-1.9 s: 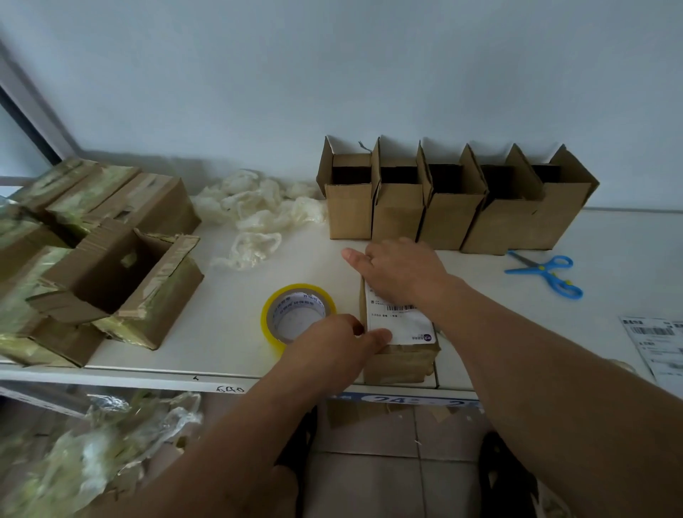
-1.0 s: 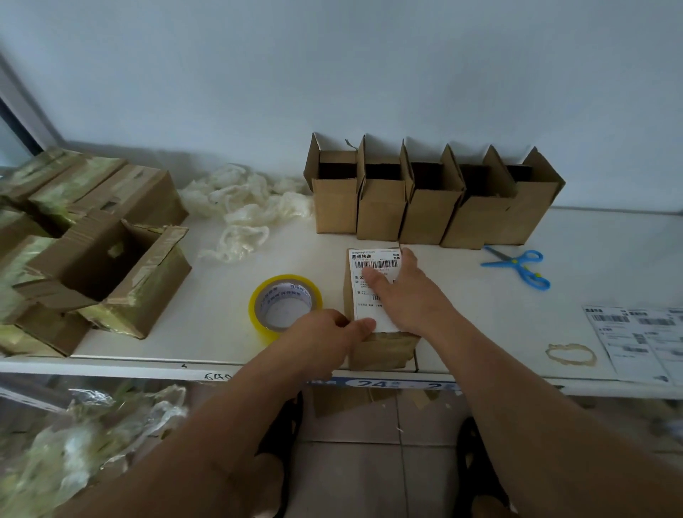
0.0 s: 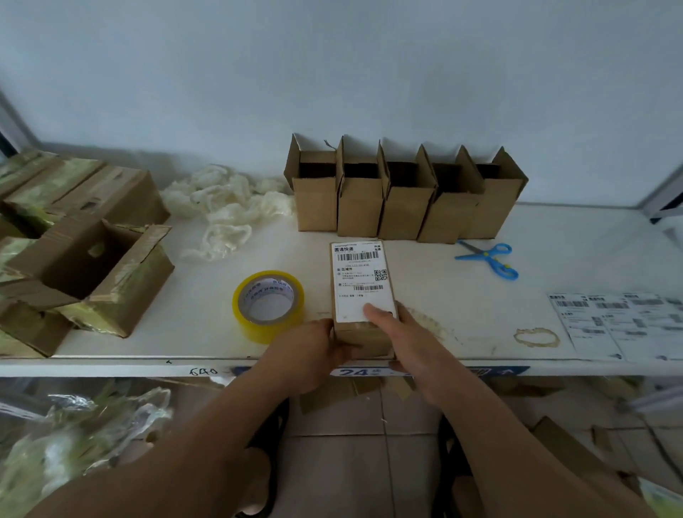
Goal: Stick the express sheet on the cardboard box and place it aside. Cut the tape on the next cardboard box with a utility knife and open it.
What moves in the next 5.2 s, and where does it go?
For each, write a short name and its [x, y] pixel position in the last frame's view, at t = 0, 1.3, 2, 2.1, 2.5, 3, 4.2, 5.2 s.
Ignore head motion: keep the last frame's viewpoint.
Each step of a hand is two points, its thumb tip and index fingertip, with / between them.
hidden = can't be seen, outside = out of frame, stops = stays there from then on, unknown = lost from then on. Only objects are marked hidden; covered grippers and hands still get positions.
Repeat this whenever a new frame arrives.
cardboard box with shipping label: [362, 297] [660, 208] stops
worn taped cardboard box: [112, 199] [112, 199] [112, 199] [112, 199] [112, 199] [112, 199] [112, 199] [119, 175]
left hand: [353, 347]/[347, 327] [671, 226]/[653, 211] [655, 230]/[641, 222] [659, 231]/[644, 223] [640, 231]/[626, 225] [504, 258]/[494, 259] [38, 191]/[44, 198] [88, 173]/[81, 174]
right hand: [366, 303]/[369, 300] outside outside/[676, 222] outside/[680, 221] [666, 231]/[657, 244] [551, 241]/[545, 244] [126, 199]/[143, 215] [110, 174]/[123, 190]

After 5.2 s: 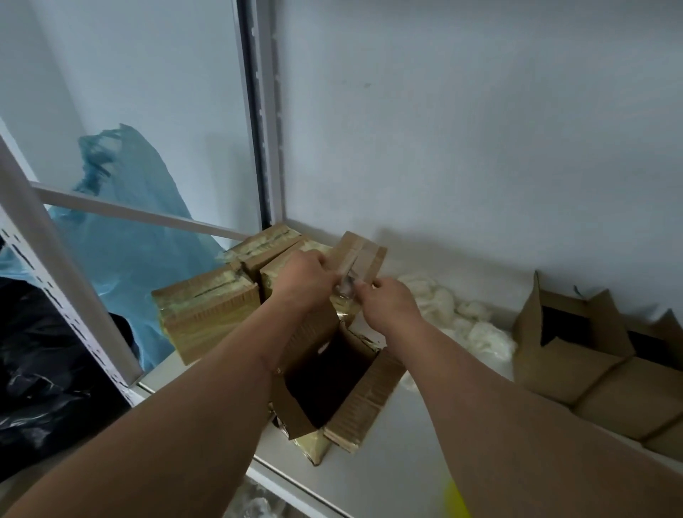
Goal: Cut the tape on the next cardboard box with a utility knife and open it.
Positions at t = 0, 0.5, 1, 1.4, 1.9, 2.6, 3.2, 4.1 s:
worn taped cardboard box: [352, 272] [483, 253] [666, 495] outside outside outside outside outside
left hand: [340, 272]/[330, 268] [491, 254]/[481, 234] outside outside outside outside outside outside
right hand: [358, 277]/[358, 293] [516, 262]/[509, 269] outside outside outside outside outside outside

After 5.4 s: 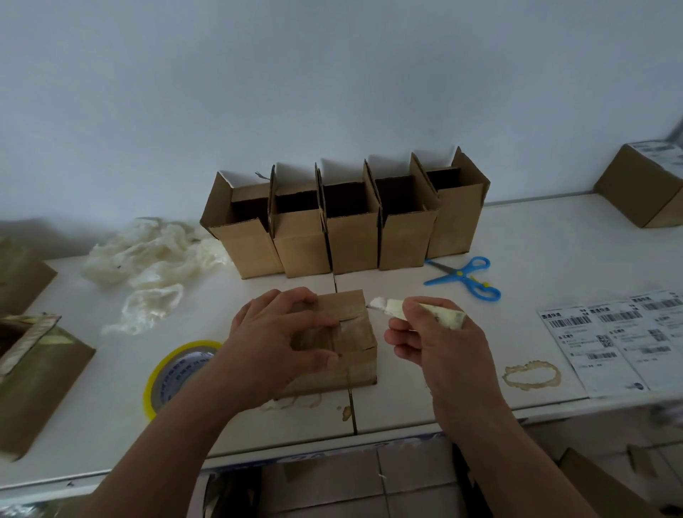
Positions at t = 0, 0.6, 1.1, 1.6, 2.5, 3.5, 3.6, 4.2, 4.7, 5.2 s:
worn taped cardboard box: [327, 343] [329, 343] [349, 356] [351, 352] [349, 349] [350, 349] [350, 351] [336, 352] stops
cream utility knife: [419, 312] [434, 330] [454, 319] [463, 323] [445, 347] [449, 352] [453, 365] [347, 314] [317, 306] [315, 312]
left hand: [342, 358]/[342, 319] [346, 347]/[343, 311] [320, 353]/[339, 308] [352, 371]/[332, 321] [362, 366]/[332, 311] [354, 370]/[330, 321] [355, 370]/[332, 321] [304, 346]/[295, 319] [288, 336]/[289, 327] [293, 333]/[304, 338]
right hand: [408, 302]/[401, 301] [423, 320]/[416, 325] [442, 306]/[435, 311] [449, 308]/[443, 311] [433, 336]/[429, 338] [432, 342]/[427, 346] [437, 351]/[432, 356] [333, 313]/[332, 318] [306, 306]/[299, 311] [306, 310]/[298, 316]

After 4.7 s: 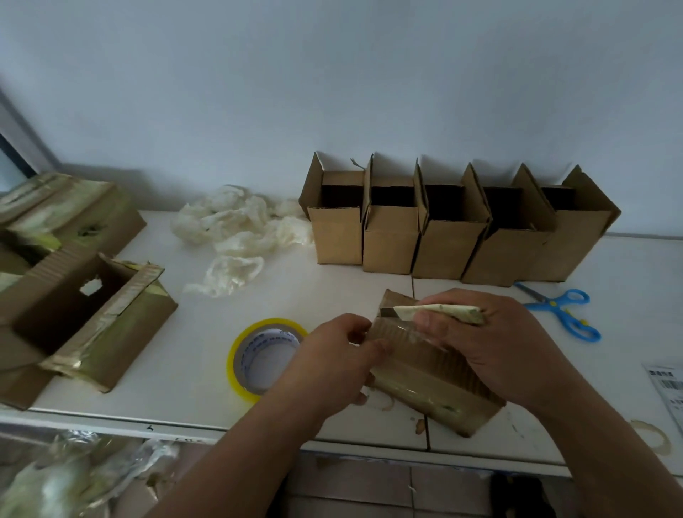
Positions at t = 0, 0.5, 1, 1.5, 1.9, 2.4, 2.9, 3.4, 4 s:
worn taped cardboard box: [429, 365] [429, 366] [435, 365] [436, 365] [451, 368] [455, 369] [450, 367] [442, 364] [445, 364]
cream utility knife: [432, 314] [430, 323] [485, 349] [575, 383] [610, 393] [646, 414] outside [613, 373] [560, 442]
left hand: [383, 336]/[380, 326] [387, 334]/[397, 341] [384, 339]/[394, 344] [384, 329]/[370, 302] [467, 370]/[435, 307] [472, 373]/[438, 307] [461, 363]/[444, 310] [435, 349]/[442, 315] [433, 338]/[444, 312]
right hand: [419, 311]/[410, 315] [417, 315]/[409, 320] [461, 339]/[457, 351] [513, 363]/[512, 375] [536, 365]/[534, 381] [561, 384]/[560, 402] [583, 378]/[575, 390] [558, 346]/[546, 339] [540, 391]/[539, 402]

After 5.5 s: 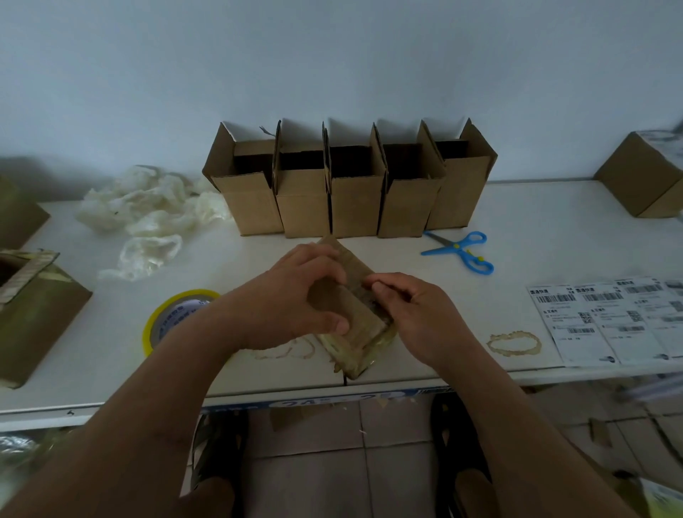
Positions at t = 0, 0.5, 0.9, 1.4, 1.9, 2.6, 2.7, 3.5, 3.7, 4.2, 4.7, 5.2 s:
worn taped cardboard box: [344, 310] [337, 307] [336, 307] [344, 300] [338, 304] [343, 304] [343, 305] [336, 309] [335, 310] [304, 301] [258, 294] [253, 291]
left hand: [350, 324]/[351, 286] [329, 313]/[298, 321] [321, 321]/[326, 281] [327, 322]/[345, 290] [335, 326]/[299, 243] [334, 326]/[298, 244] [334, 324]/[298, 243] [291, 251]/[303, 253] [283, 256]/[293, 247] [255, 257]/[251, 254] [212, 244]/[212, 238] [263, 240]/[261, 246]
right hand: [374, 284]/[359, 278] [344, 289]/[367, 281] [347, 275]/[370, 274] [397, 250]/[389, 235] [347, 270]/[369, 270] [379, 283]/[369, 262] [386, 299]/[381, 260] [366, 335]/[368, 279] [360, 343]/[361, 289] [321, 347]/[327, 278] [247, 340]/[270, 284] [331, 270]/[336, 266]

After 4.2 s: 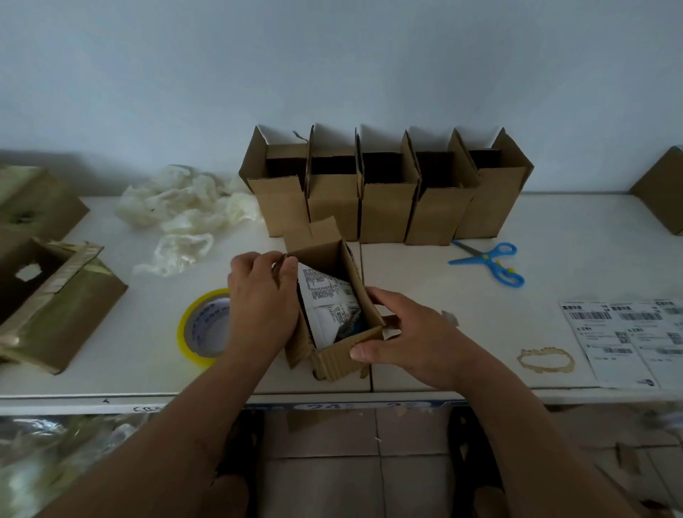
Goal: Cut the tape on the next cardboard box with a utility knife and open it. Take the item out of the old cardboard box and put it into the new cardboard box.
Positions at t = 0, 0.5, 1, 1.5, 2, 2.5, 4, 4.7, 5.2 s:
worn taped cardboard box: [330, 304] [285, 295] [282, 292] [269, 285] stops
new open cardboard box: [493, 186] [493, 186] [493, 186] [493, 186] [479, 183] [510, 179] [405, 309] [408, 308] [411, 303]
left hand: [287, 259]/[282, 255] [246, 244]/[244, 238] [298, 242]/[295, 248] [457, 228]/[450, 226] [484, 195]/[473, 202] [477, 183]/[469, 192] [399, 267]/[377, 252] [443, 295]/[412, 250] [446, 285]/[424, 248]
right hand: [351, 351]/[357, 283] [278, 341]/[301, 286] [363, 276]/[366, 272] [514, 175]/[518, 189] [533, 171]/[523, 173] [565, 167]/[543, 193] [435, 284]/[445, 260] [417, 358]/[457, 262] [427, 359]/[457, 262]

